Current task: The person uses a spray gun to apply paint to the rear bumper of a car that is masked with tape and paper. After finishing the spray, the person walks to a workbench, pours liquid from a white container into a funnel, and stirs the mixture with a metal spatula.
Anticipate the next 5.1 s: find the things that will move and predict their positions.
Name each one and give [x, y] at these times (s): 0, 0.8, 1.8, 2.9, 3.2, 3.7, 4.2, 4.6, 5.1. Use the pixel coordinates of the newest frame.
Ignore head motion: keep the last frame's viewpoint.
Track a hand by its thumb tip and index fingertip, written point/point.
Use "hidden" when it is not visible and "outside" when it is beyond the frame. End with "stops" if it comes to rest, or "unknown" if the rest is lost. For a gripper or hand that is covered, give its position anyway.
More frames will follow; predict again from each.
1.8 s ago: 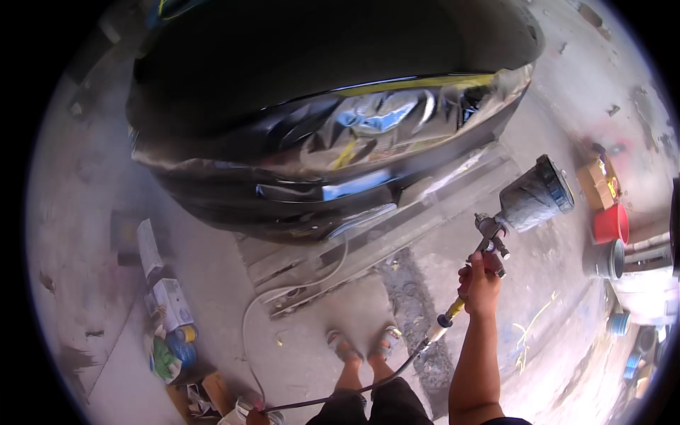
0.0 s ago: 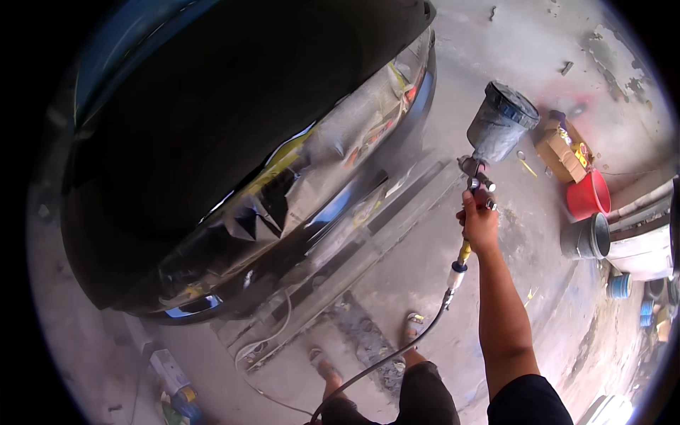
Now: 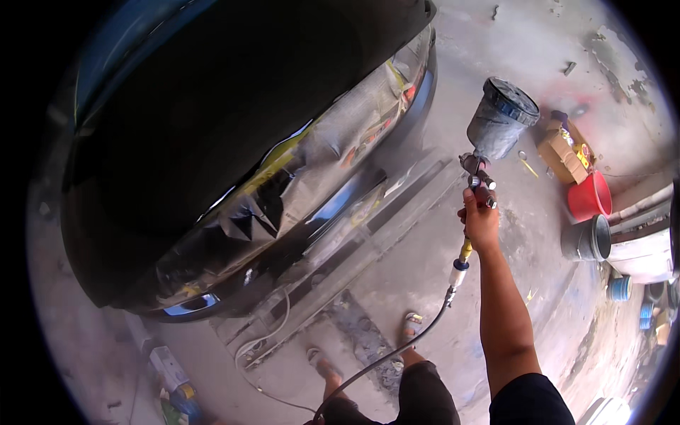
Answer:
paint spray gun with cup: [484, 153] [463, 198] [508, 217] [510, 102] [450, 189] [480, 116] [461, 133] [452, 158] [451, 163]
grey air hose: [367, 370] [369, 398] [385, 390] [452, 288] [457, 328] [489, 299] [500, 302] [493, 320] [482, 332]
left hand: [319, 421]/outside outside outside [444, 348]/[441, 362] [454, 371]/[452, 384] [499, 353]/[498, 362] [522, 351]/[523, 360] [515, 370]/[514, 381] [521, 373]/[523, 380]
right hand: [468, 190]/[473, 197] [448, 241]/[448, 245] [494, 250]/[489, 255] [505, 129]/[506, 126] [472, 210]/[467, 195] [496, 151]/[489, 144] [493, 166]/[481, 159] [472, 194]/[469, 191] [467, 186]/[463, 190]

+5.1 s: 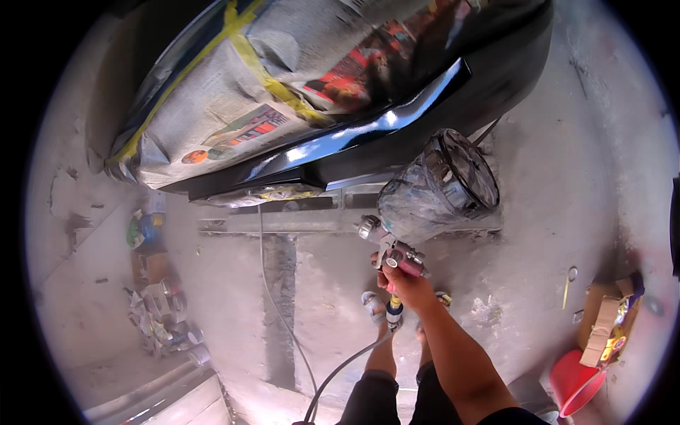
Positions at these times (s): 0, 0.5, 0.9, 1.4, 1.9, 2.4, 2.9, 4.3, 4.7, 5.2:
paint spray gun with cup: [406, 221] [416, 243] [436, 244] [388, 235] [513, 220] [429, 231] [535, 209] [558, 186] [643, 136] [617, 57]
grey air hose: [336, 371] [337, 372] [358, 368] [334, 328] [358, 292] [356, 314] [380, 305] [424, 340] [448, 335] [442, 337]
left hand: outside outside [332, 410]/[329, 412] [290, 360]/[287, 363] [313, 332]/[311, 335] [304, 333]/[300, 337] [327, 336]/[324, 339] [348, 402]/[349, 404] [380, 381]/[370, 383] [396, 371]/[384, 375]
right hand: [386, 268]/[384, 264] [388, 270]/[390, 263] [407, 264]/[411, 257] [374, 257]/[376, 250] [480, 220]/[473, 217] [411, 259]/[414, 258] [493, 228]/[499, 226] [528, 239]/[534, 231] [624, 195]/[625, 201] [632, 137]/[629, 154]

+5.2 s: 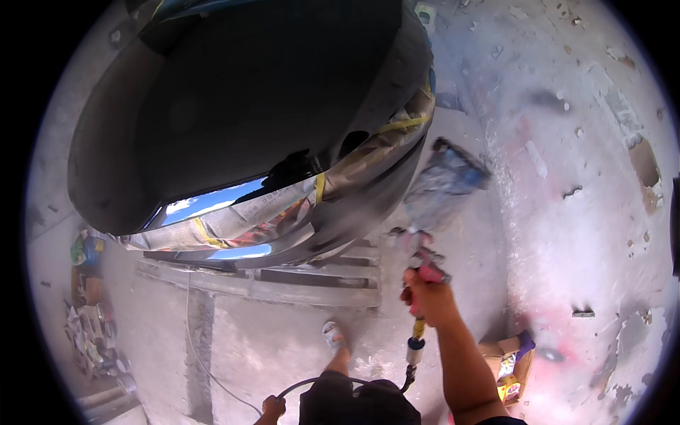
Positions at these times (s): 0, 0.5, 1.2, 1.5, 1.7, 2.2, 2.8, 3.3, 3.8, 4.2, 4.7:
paint spray gun with cup: [427, 212] [496, 206] [516, 137] [443, 239] [421, 249] [455, 232] [466, 245] [368, 313] [431, 267] [335, 320] [439, 272]
grey air hose: [319, 379] [362, 368] [428, 339] [419, 367] [413, 374] [424, 363] [422, 358] [409, 368] [411, 356] [392, 356] [410, 357]
left hand: [285, 400]/[278, 403] [316, 402]/[307, 407] [407, 406]/[401, 409] [412, 424]/outside outside [419, 402]/[416, 407] [414, 403]/[407, 401] [410, 393]/[403, 391] [412, 398]/[404, 397] [404, 395]/[397, 390] [401, 394]/[400, 395]
right hand: [408, 273]/[409, 281] [478, 253]/[476, 260] [502, 169]/[502, 172] [439, 271]/[439, 266] [422, 285]/[421, 277] [440, 256]/[440, 250] [445, 265]/[447, 260] [372, 311]/[370, 306] [409, 278]/[412, 272] [346, 312]/[340, 301] [420, 282]/[421, 276]

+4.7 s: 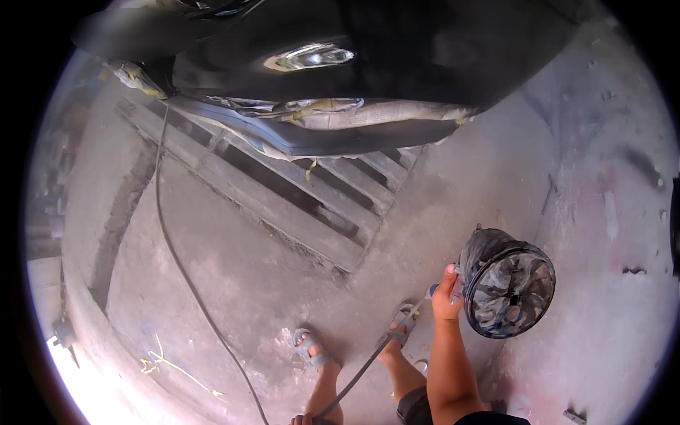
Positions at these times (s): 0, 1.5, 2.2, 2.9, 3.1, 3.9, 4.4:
paint spray gun with cup: [487, 271] [513, 235] [549, 167] [559, 205] [561, 158] [573, 167] [604, 118]
grey air hose: [359, 374] [360, 367] [421, 351] [438, 389] [434, 370] [469, 358] [484, 326]
left hand: [317, 421]/[314, 421] outside [370, 406]/[357, 412] outside outside [430, 422]/outside [443, 385]/[437, 398]
right hand: [449, 269]/[452, 262] [487, 246]/[479, 245] [535, 189]/[530, 193] [566, 235]/[562, 244] [558, 187]/[556, 195] [577, 198]/[571, 203] [598, 141]/[594, 142]

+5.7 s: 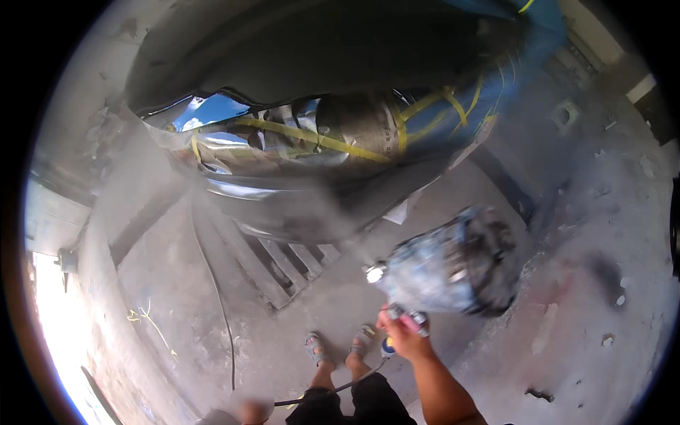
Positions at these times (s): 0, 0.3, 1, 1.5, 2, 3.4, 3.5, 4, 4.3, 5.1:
paint spray gun with cup: [416, 282] [547, 243] [543, 189] [411, 317] [447, 280] [411, 279] [412, 278] [383, 296] [429, 280] [292, 288]
grey air hose: [335, 390] [361, 385] [371, 372] [338, 387] [361, 356] [307, 372] [305, 372] [284, 380] [294, 358] [234, 364]
left hand: [268, 406]/[254, 404] [283, 401]/[269, 398] [312, 396]/[298, 394] [311, 395]/[298, 397] [337, 373]/[332, 372] [270, 404]/[268, 404] [269, 404]/[266, 405] [239, 395]/[235, 398] [250, 382]/[246, 386] [190, 374]/[189, 374]
right hand: [385, 321]/[384, 318] [510, 273]/[504, 271] [526, 210]/[517, 217] [417, 315]/[420, 302] [425, 272]/[430, 265] [384, 291]/[383, 292] [385, 290]/[383, 290] [357, 309]/[357, 307] [401, 288]/[399, 289] [276, 300]/[278, 299]

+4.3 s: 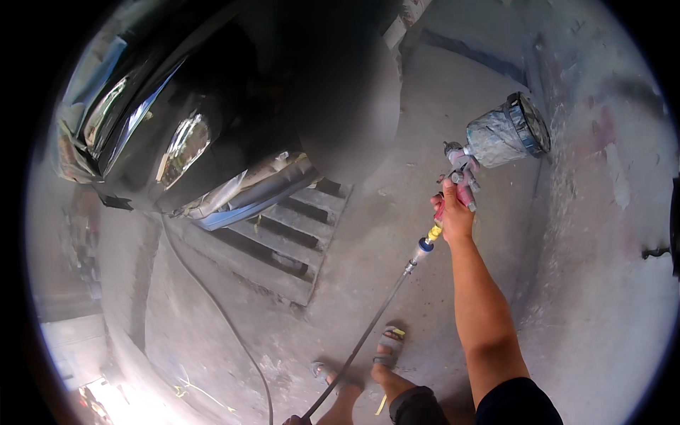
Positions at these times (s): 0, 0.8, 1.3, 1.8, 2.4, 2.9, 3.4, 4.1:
paint spray gun with cup: [476, 151] [291, 267] [365, 251] [247, 275] [213, 277] [234, 314] [188, 262] [158, 260]
grey air hose: [348, 361] [285, 399] [263, 387] [236, 384] [196, 383] [193, 374] [190, 372] [169, 355]
left hand: [306, 419]/outside outside outside [206, 415]/[206, 417] [172, 398]/[172, 403] [158, 396]/[157, 401] [149, 391]/[147, 395] [135, 373]/[134, 376]
right hand: [444, 183]/[441, 188] [277, 296]/[282, 293] [329, 274]/[330, 277] [234, 300]/[241, 296] [201, 294]/[211, 290] [221, 311]/[228, 311] [179, 283]/[184, 283] [154, 270]/[160, 273]

